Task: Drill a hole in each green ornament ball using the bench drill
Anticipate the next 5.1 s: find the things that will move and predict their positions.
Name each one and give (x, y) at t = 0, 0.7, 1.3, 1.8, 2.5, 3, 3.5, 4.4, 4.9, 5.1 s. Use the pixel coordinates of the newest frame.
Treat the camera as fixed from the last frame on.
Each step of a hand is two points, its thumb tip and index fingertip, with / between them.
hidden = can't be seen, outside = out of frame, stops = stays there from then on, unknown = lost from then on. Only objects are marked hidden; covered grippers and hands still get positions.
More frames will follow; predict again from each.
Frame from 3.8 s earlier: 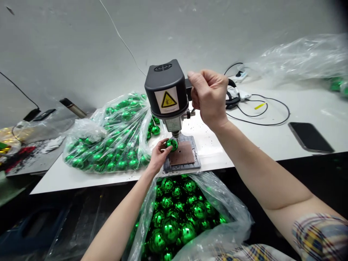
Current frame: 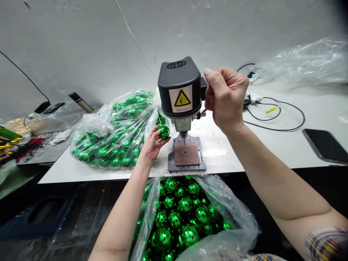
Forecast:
drill feed lever: (208, 109) (208, 109) (207, 110) (207, 116) (207, 114) (208, 109) stops
green ornament ball: (164, 132) (184, 146) (185, 148) (185, 148) (184, 151) hidden hidden hidden hidden hidden
green ornament ball: hidden hidden hidden hidden hidden hidden (163, 128) (168, 138) (171, 141) (174, 142)
left hand: (162, 129)/(159, 127) (185, 147)/(179, 143) (190, 154)/(183, 144) (189, 154)/(183, 143) (189, 154)/(181, 144) (165, 246)/(168, 219) (165, 132)/(167, 130) (164, 134)/(165, 133) (169, 137)/(166, 136) (174, 140)/(170, 138)
right hand: (204, 66)/(216, 95) (207, 66)/(218, 96) (207, 76)/(218, 105) (209, 108)/(221, 129) (212, 92)/(221, 116) (206, 68)/(215, 85) (205, 71)/(216, 90) (202, 64)/(216, 90) (204, 63)/(216, 88) (206, 63)/(215, 88)

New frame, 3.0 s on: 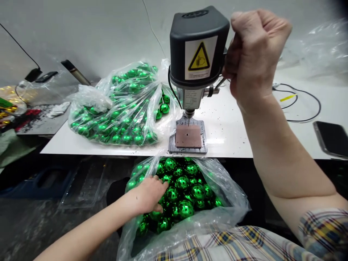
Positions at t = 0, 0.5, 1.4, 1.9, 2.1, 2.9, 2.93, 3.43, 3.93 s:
drill feed lever: (222, 80) (221, 79) (223, 78) (223, 78) (224, 79) (225, 77) (224, 77) (224, 80) (220, 92)
green ornament ball: hidden (164, 108) (169, 118) (172, 121) (176, 122) (187, 131) stops
left hand: (160, 213)/(164, 193) (167, 112)/(169, 110) (166, 112)/(166, 113) (171, 116)/(168, 116) (176, 120)/(171, 118) (191, 136)/(186, 124) stops
right hand: (231, 20)/(242, 42) (230, 24)/(242, 50) (232, 5)/(240, 53) (235, 4)/(238, 52) (239, 2)/(238, 52) outside/(244, 52) outside/(243, 53) (237, 18)/(241, 67) (223, 92)/(233, 115)

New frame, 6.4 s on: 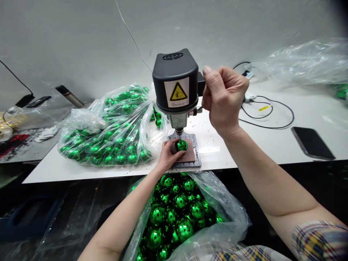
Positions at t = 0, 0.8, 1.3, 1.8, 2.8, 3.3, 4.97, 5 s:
drill feed lever: (204, 106) (202, 114) (202, 117) (202, 107) (201, 105) (204, 105) (201, 115) (201, 116)
green ornament ball: (181, 146) (181, 146) (180, 146) (166, 215) hidden hidden hidden hidden
green ornament ball: (159, 123) (159, 123) (159, 123) (159, 123) (157, 131) (176, 141) (181, 146) (181, 146)
left hand: (183, 151)/(179, 140) (184, 151)/(178, 140) (185, 152)/(177, 143) (168, 231)/(171, 202) (154, 126)/(155, 123) (178, 145)/(174, 136) (185, 151)/(178, 141) (185, 151)/(178, 141)
right hand: (206, 64)/(215, 96) (203, 113)/(216, 131) (201, 120)/(215, 137) (201, 61)/(213, 89) (200, 66)/(212, 96) (201, 61)/(213, 92) (204, 114)/(216, 133) (203, 117)/(216, 135)

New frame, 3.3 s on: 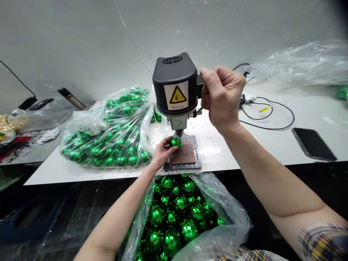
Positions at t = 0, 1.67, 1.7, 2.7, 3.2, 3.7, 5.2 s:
drill feed lever: (203, 107) (201, 117) (201, 118) (201, 107) (196, 100) (197, 102) (204, 108)
green ornament ball: (176, 143) (182, 148) (182, 148) (164, 194) hidden hidden hidden
green ornament ball: hidden (155, 120) (155, 120) (155, 120) (154, 119) (154, 118) (181, 147)
left hand: (178, 147)/(174, 137) (186, 153)/(179, 143) (186, 153)/(179, 143) (176, 196)/(175, 190) unknown
right hand: (200, 66)/(212, 94) (203, 116)/(216, 135) (202, 119)/(216, 137) (200, 68)/(209, 83) (196, 70)/(204, 88) (195, 67)/(205, 89) (198, 64)/(216, 90)

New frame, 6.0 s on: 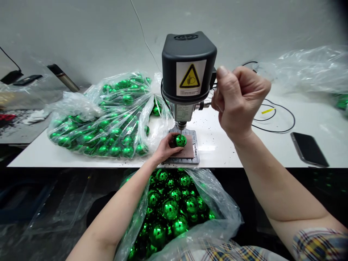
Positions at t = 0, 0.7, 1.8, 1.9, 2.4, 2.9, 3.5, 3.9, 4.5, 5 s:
drill feed lever: (212, 103) (209, 111) (215, 99) (214, 101) (215, 94) (215, 85) (215, 94) (217, 97) (218, 96) (215, 95)
green ornament ball: (181, 141) (180, 142) (161, 255) outside hidden hidden hidden hidden hidden hidden
green ornament ball: hidden hidden hidden hidden hidden (153, 111) (152, 133) (170, 141) (179, 140) (180, 141)
left hand: (183, 148)/(180, 134) (183, 149)/(179, 134) (159, 249)/(167, 219) (150, 258)/(159, 228) (158, 123)/(162, 121) (154, 109)/(153, 109) (148, 128)/(151, 127) (172, 143)/(168, 134) (184, 145)/(180, 133) (186, 146)/(180, 134)
right hand: (222, 69)/(226, 102) (213, 113)/(224, 133) (224, 31)/(225, 73) (224, 34)/(225, 75) (225, 44)/(220, 82) (220, 53)/(219, 88) (219, 55)/(220, 92) (223, 52)/(224, 90) (220, 50)/(229, 87) (224, 46)/(227, 87)

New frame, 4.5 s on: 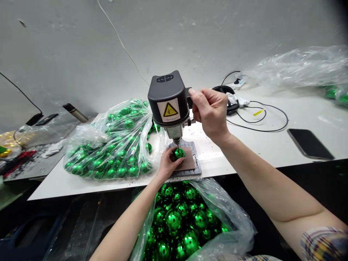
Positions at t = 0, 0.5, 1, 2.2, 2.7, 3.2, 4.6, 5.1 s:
drill feed lever: (195, 119) (193, 119) (191, 126) (195, 120) stops
green ornament ball: (148, 149) (148, 149) (148, 149) (148, 149) (148, 149) (148, 146) (173, 151) (179, 154)
left hand: (185, 158)/(179, 147) (187, 159)/(180, 148) (187, 158)/(180, 147) (187, 214)/(185, 194) (182, 222)/(180, 196) (154, 149)/(156, 145) (175, 152)/(171, 145) (181, 157)/(177, 149)
right hand: (189, 90)/(202, 112) (189, 88)/(201, 112) (198, 120)/(205, 142) (193, 83)/(197, 104) (191, 84)/(196, 102) (190, 86)/(195, 103) (188, 74)/(196, 102) (189, 72)/(197, 101)

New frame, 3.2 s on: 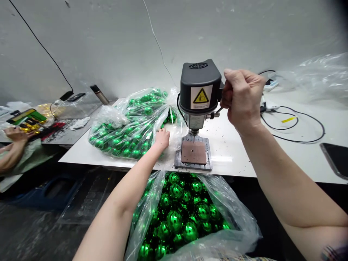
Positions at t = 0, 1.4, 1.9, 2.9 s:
drill feed lever: (222, 108) (223, 107) (223, 107) (219, 119)
green ornament ball: (162, 133) (187, 141) (192, 145) (194, 147)
left hand: (167, 137)/(169, 135) (189, 142)/(186, 136) (194, 149)/(190, 140) (196, 152)/(191, 141)
right hand: (226, 72)/(228, 91) (230, 57)/(230, 90) (232, 55)/(230, 89) (219, 121)/(231, 139)

